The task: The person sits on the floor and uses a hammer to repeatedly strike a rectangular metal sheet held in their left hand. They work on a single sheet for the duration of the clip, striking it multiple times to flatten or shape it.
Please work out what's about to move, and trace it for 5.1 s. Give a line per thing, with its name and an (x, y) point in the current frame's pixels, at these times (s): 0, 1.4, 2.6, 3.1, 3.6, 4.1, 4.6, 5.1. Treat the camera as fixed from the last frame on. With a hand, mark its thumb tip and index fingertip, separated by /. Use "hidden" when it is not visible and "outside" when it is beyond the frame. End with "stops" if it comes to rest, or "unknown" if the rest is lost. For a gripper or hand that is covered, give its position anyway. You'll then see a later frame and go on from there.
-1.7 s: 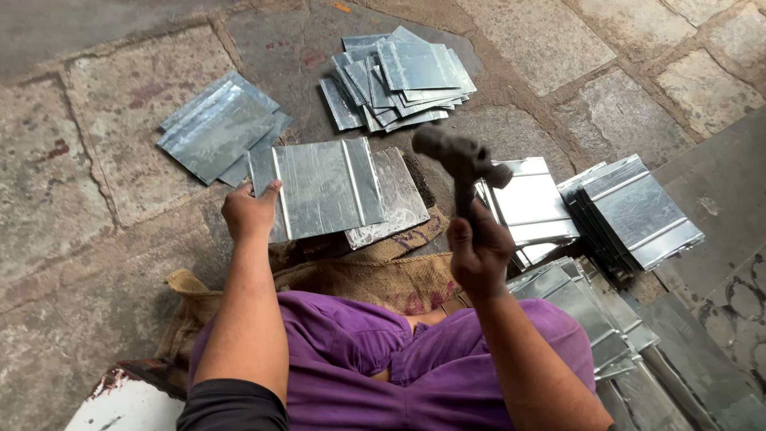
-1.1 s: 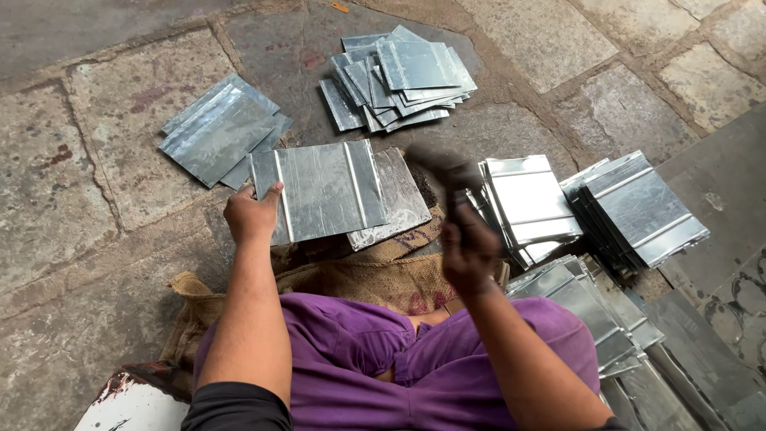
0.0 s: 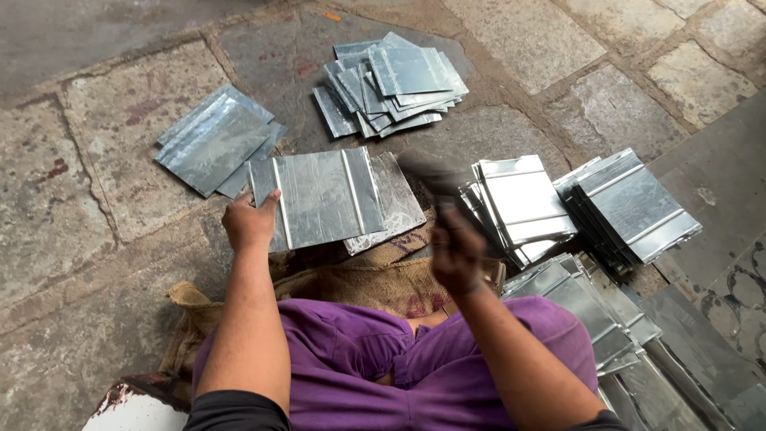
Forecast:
ridged rectangular metal sheet: (316, 199) (316, 199) (325, 205) (325, 204) (323, 206) (321, 208) stops
dark ball-peen hammer: (443, 201) (462, 160) (492, 173) (479, 168) (454, 159) (425, 170) (412, 179) (401, 198)
right hand: (438, 225)/(435, 209) (457, 204)/(454, 191) (475, 207)/(467, 198) (468, 205)/(469, 186) (452, 202)/(452, 189) (435, 204)/(436, 191) (424, 204)/(428, 192) (410, 217)/(413, 202)

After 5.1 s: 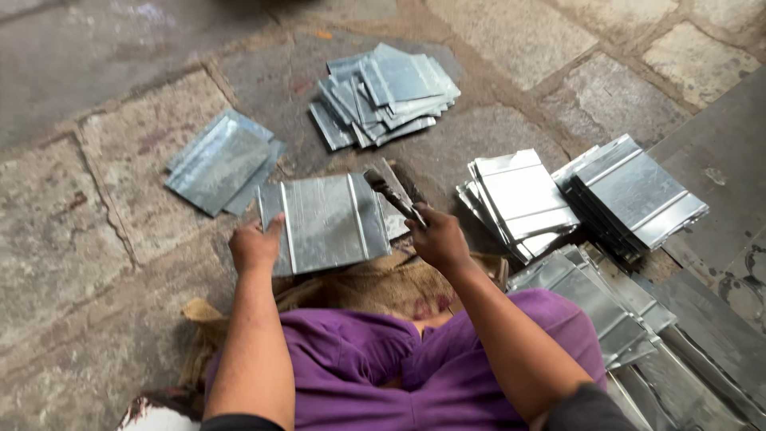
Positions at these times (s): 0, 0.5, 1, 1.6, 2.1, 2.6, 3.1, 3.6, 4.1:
ridged rectangular metal sheet: (324, 223) (325, 220) (327, 219) (325, 226) (325, 228) (326, 228) (307, 208) (309, 205) (311, 203)
dark ball-peen hammer: (396, 201) (396, 200) (433, 183) (402, 188) (431, 175) (411, 169) (436, 163) (416, 198) (418, 212)
left hand: (286, 209)/(258, 214) (283, 217)/(261, 223) (287, 211)/(262, 216) (287, 218)/(268, 223) (291, 220)/(259, 225) (291, 218)/(258, 224) (265, 208)/(244, 224) (272, 206)/(247, 222) (280, 204)/(259, 216)
right hand: (407, 219)/(409, 204) (405, 213)/(408, 198) (432, 203)/(434, 184) (414, 205)/(416, 191) (428, 194)/(424, 182) (409, 194)/(407, 190) (437, 197)/(436, 186) (422, 222)/(419, 215) (427, 229)/(435, 225)

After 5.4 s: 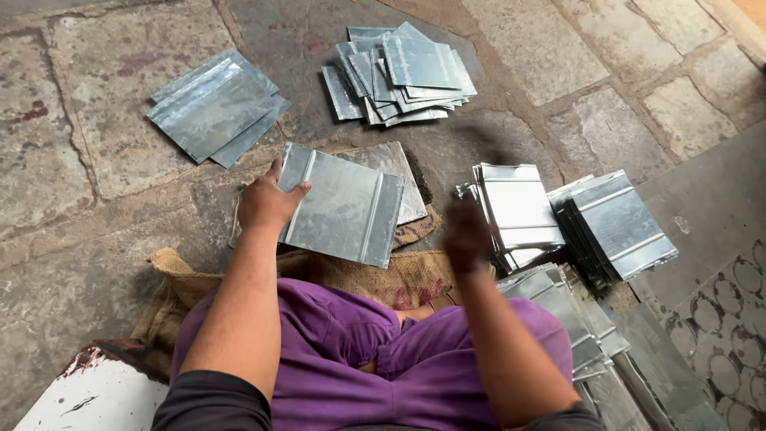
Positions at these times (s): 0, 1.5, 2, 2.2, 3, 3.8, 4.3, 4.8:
dark ball-peen hammer: (472, 175) (463, 157) (408, 190) (516, 133) (668, 214) (406, 210) (627, 223) (635, 141)
left hand: (313, 187)/(277, 157) (310, 184)/(274, 157) (309, 181)/(274, 155) (309, 182)/(274, 157) (312, 178)/(269, 170) (306, 175)/(277, 175) (300, 174)/(281, 181) (297, 171)/(280, 179)
right hand: (458, 196)/(450, 198) (461, 195)/(456, 191) (412, 217)/(415, 208) (503, 188)/(505, 167) (534, 218)/(538, 194) (423, 217)/(418, 220) (496, 223)/(486, 208) (570, 201)/(563, 173)

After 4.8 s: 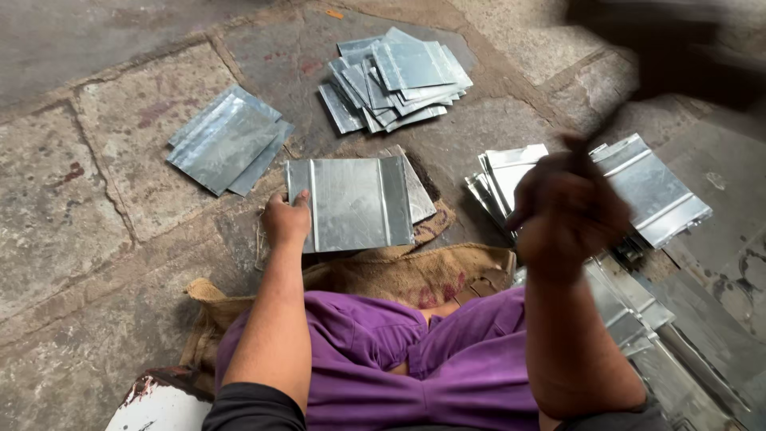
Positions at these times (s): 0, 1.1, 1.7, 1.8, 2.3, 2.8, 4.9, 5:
ridged rectangular metal sheet: (351, 204) (346, 200) (347, 199) (345, 200) (340, 197) (343, 195) (336, 187) (335, 181)
dark ball-peen hammer: (622, 105) (438, 178) (426, 185) (480, 136) (416, 200) (415, 216) (449, 172) (542, 117)
left hand: (305, 190)/(291, 200) (298, 189)/(288, 201) (296, 188)/(289, 196) (296, 192)/(292, 201) (289, 188)/(285, 199) (292, 189)/(289, 201) (281, 187)/(283, 195) (280, 187)/(282, 195)
right hand: (566, 177)/(555, 151) (444, 210)/(440, 204) (436, 223)/(438, 209) (481, 195)/(475, 203) (429, 231)/(429, 222) (436, 233)/(435, 219) (461, 218)/(460, 215) (519, 208)/(520, 190)

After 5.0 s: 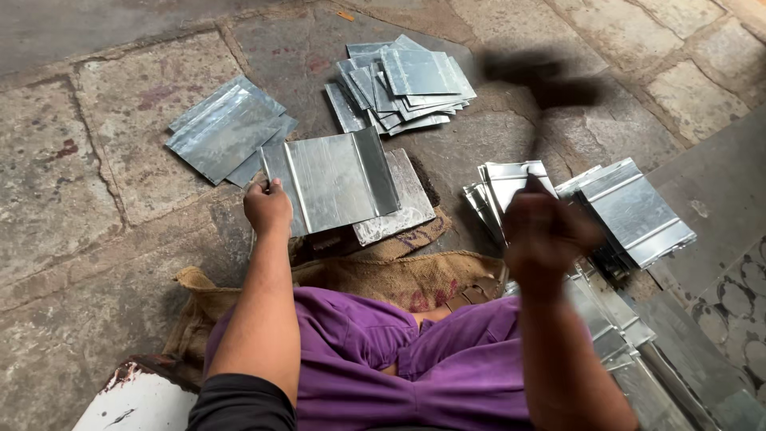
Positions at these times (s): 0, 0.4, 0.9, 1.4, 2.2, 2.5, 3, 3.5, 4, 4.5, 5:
ridged rectangular metal sheet: (330, 181) (329, 185) (328, 181) (330, 179) (347, 210) (341, 215) (345, 183) (331, 188) stops
dark ball-peen hammer: (539, 129) (408, 220) (414, 222) (413, 227) (417, 178) (425, 183) (462, 171) (458, 171) (680, 236) (522, 175) (526, 154)
left hand: (276, 182)/(277, 190) (274, 182)/(274, 189) (273, 183)/(274, 190) (276, 181)/(280, 189) (294, 189)/(290, 194) (298, 196)/(289, 201) (290, 206)/(289, 180) (277, 198)/(274, 203) (301, 187)/(277, 203) stops
right hand: (513, 213)/(514, 197) (424, 240)/(421, 238) (431, 248)/(428, 239) (424, 254)/(427, 245) (424, 210)/(425, 205) (431, 209)/(433, 207) (458, 194)/(453, 196) (455, 200)/(452, 200) (551, 226)/(559, 205) (495, 230)/(493, 208) (508, 220)/(511, 200)

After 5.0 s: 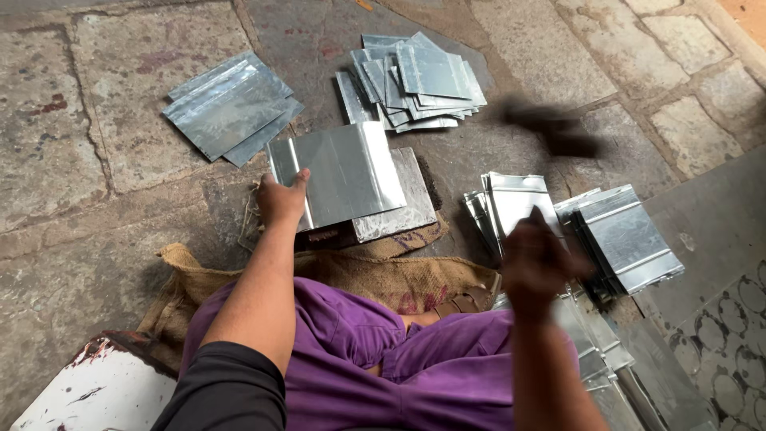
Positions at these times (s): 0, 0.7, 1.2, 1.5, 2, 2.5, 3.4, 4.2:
dark ball-peen hammer: (545, 170) (691, 187) (486, 170) (552, 230) (607, 212) (512, 159) (422, 218) (440, 175)
right hand: (517, 233)/(522, 214) (563, 229)/(552, 220) (485, 226)/(480, 227) (481, 238)/(476, 228) (534, 240)/(528, 219) (503, 222)/(491, 212) (434, 236)/(431, 232) (451, 219)/(445, 218)

